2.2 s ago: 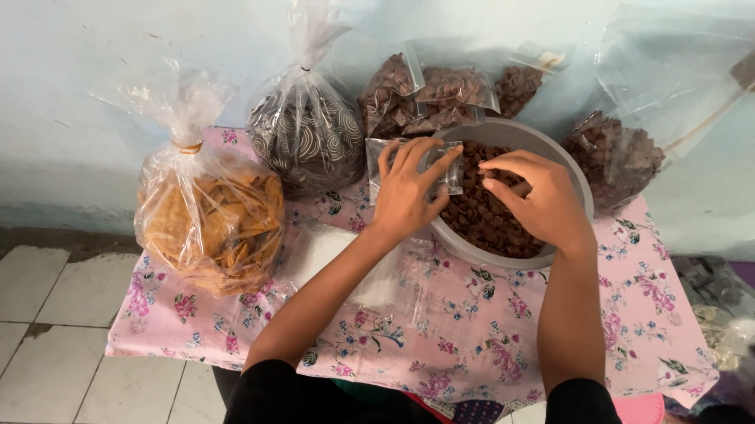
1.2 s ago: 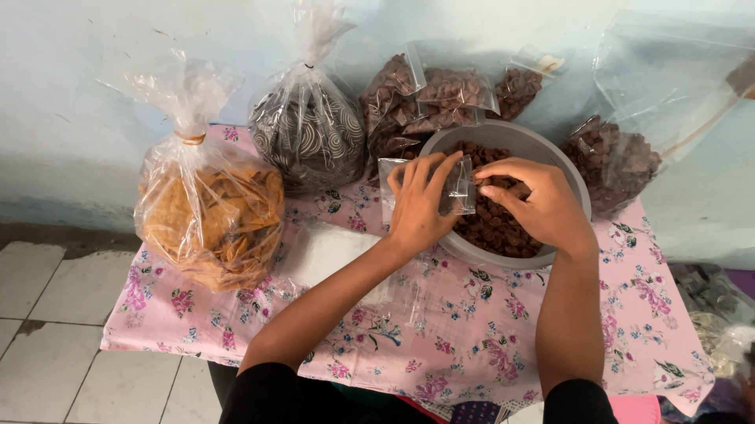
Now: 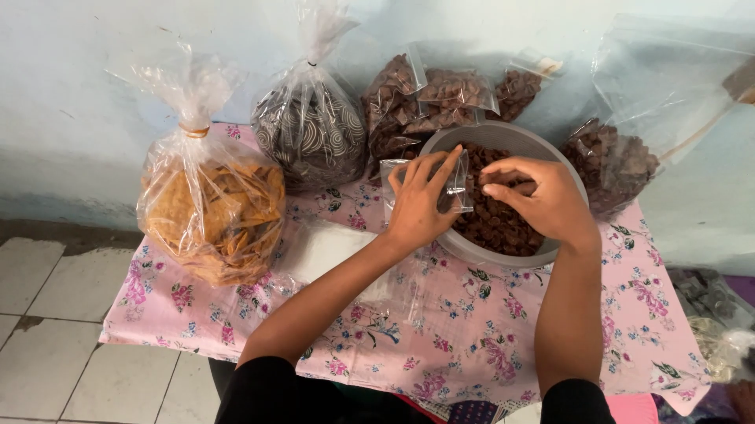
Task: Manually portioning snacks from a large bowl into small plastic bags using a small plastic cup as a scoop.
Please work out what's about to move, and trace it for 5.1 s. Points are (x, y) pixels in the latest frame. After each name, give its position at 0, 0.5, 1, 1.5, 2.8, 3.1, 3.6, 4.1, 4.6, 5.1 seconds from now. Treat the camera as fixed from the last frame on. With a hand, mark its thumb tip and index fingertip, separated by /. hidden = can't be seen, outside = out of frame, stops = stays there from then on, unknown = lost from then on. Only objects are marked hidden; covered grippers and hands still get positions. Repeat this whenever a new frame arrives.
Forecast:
left hand: (454, 199)/(459, 149) (454, 198)/(460, 149) (455, 198)/(459, 150) (454, 201)/(461, 150) (454, 199)/(461, 151) (454, 196)/(460, 149) (461, 203)/(456, 146) (464, 210)/(463, 142) (464, 198)/(466, 145) (480, 201)/(470, 152)
right hand: (484, 186)/(485, 171) (490, 192)/(493, 185) (477, 188)/(482, 175) (476, 180)/(483, 172) (464, 233)/(483, 236) (471, 233)/(485, 239) (467, 234)/(451, 216) (463, 230)/(467, 234) (463, 229)/(473, 241) (499, 208)/(497, 208)

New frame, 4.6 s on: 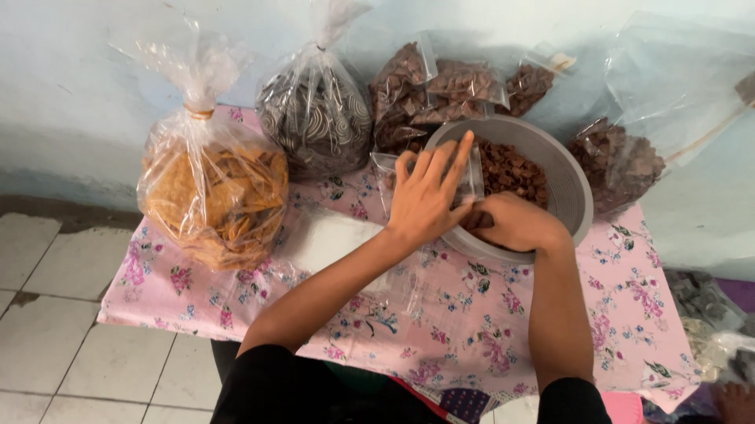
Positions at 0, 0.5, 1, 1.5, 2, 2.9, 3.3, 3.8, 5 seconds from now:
small clear plastic zip bag: (429, 179) (443, 185) stops
left hand: (469, 191)/(474, 136) (485, 194)/(477, 145) (496, 203)/(493, 153) (500, 200)/(491, 155) (495, 202)/(491, 152) (496, 197)/(486, 142) stops
right hand: (466, 223)/(475, 235) (504, 202)/(501, 202) (522, 179)/(516, 172) (511, 172)/(512, 160) (516, 166)/(511, 156) (505, 165)/(500, 145) (504, 173)/(493, 149) (501, 210)/(499, 191) (482, 227)/(478, 224)

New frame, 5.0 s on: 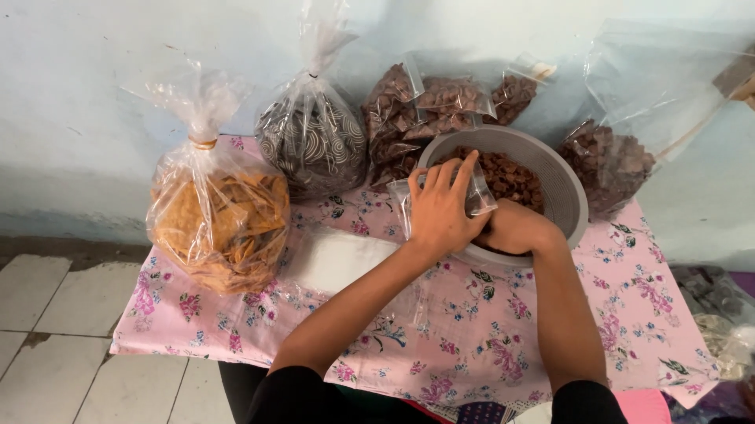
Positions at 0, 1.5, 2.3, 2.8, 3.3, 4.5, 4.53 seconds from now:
right hand: (480, 235)/(476, 232) (487, 177)/(489, 167) (481, 187)/(491, 167) (498, 167)/(498, 165) (498, 177)/(492, 152) (503, 205)/(506, 187) (503, 206)/(508, 189)

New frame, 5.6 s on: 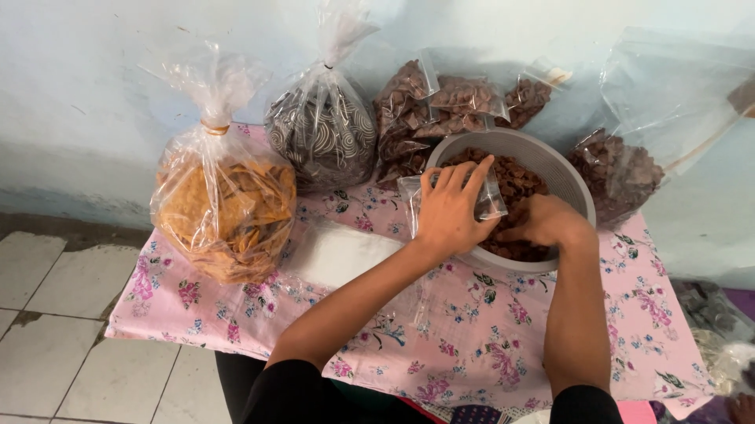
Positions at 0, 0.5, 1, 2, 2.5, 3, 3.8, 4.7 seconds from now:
right hand: (494, 241)/(514, 221) (485, 237)/(492, 232) (493, 252)/(487, 241) (488, 221)/(487, 211) (500, 214)/(484, 195) (496, 244)/(478, 223) (512, 180)/(513, 172) (503, 189)/(507, 172)

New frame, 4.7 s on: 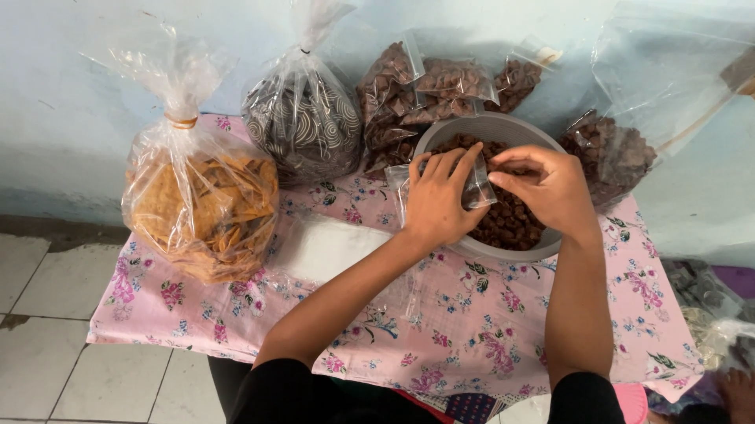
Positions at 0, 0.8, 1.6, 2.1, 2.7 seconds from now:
right hand: (493, 176)/(496, 158) (494, 162)/(500, 151) (478, 229)/(467, 207) (477, 233)/(468, 215) (473, 233)/(486, 232)

